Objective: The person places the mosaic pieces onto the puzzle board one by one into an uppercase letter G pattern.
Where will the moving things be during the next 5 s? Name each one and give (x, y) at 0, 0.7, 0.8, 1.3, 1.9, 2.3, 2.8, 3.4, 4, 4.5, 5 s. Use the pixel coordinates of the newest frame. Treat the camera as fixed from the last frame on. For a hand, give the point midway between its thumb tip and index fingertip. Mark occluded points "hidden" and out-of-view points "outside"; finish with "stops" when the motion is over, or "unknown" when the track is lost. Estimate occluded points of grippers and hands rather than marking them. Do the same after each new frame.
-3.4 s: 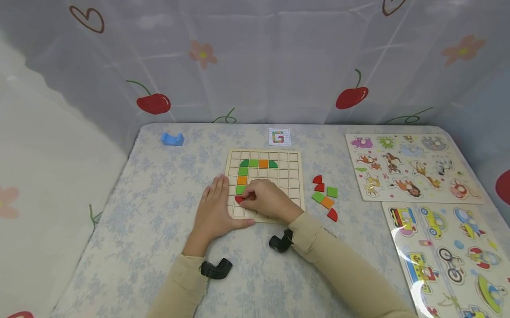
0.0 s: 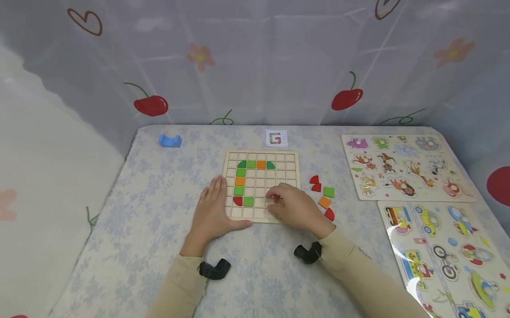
orange square piece: (324, 202) (325, 202) (325, 202) (323, 202) (265, 200) (259, 202) stops
red quarter-circle piece: (330, 215) (330, 215) (330, 215) (330, 215) (330, 215) (330, 215) (330, 215) (329, 215) (306, 204) (273, 202) (270, 203)
right hand: (271, 205) (324, 204) (323, 203) (320, 202) (264, 201) (259, 202) (278, 207) (331, 219) (307, 207) (273, 205) (272, 208)

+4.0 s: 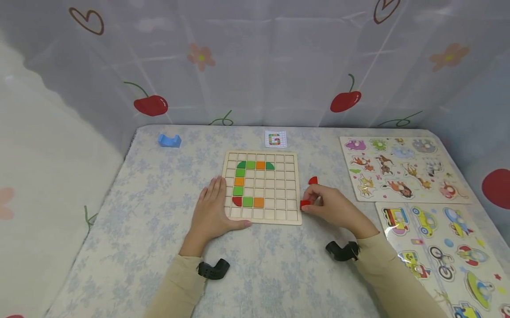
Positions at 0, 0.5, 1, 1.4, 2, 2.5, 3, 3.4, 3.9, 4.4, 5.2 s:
red quarter-circle piece: (305, 204) (272, 202) stops
light green square piece: (327, 192) (327, 192) (327, 192) (328, 193) (329, 194) (290, 193) (270, 190) stops
right hand: (306, 207) (272, 206) (271, 208) (308, 192) (327, 197) (289, 195) (269, 193) (269, 194) (276, 196) (317, 193) (326, 196)

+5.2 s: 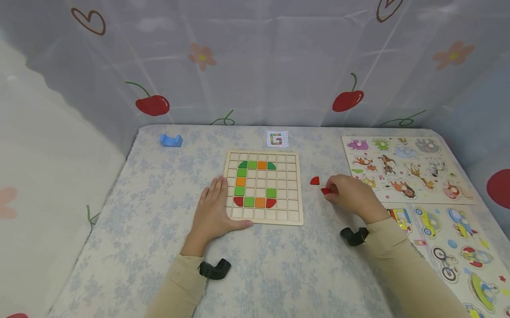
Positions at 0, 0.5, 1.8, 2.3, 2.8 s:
red quarter-circle piece: (326, 191) (325, 193) (271, 184) stops
right hand: (328, 196) (324, 197) (270, 186) (309, 178) (313, 179)

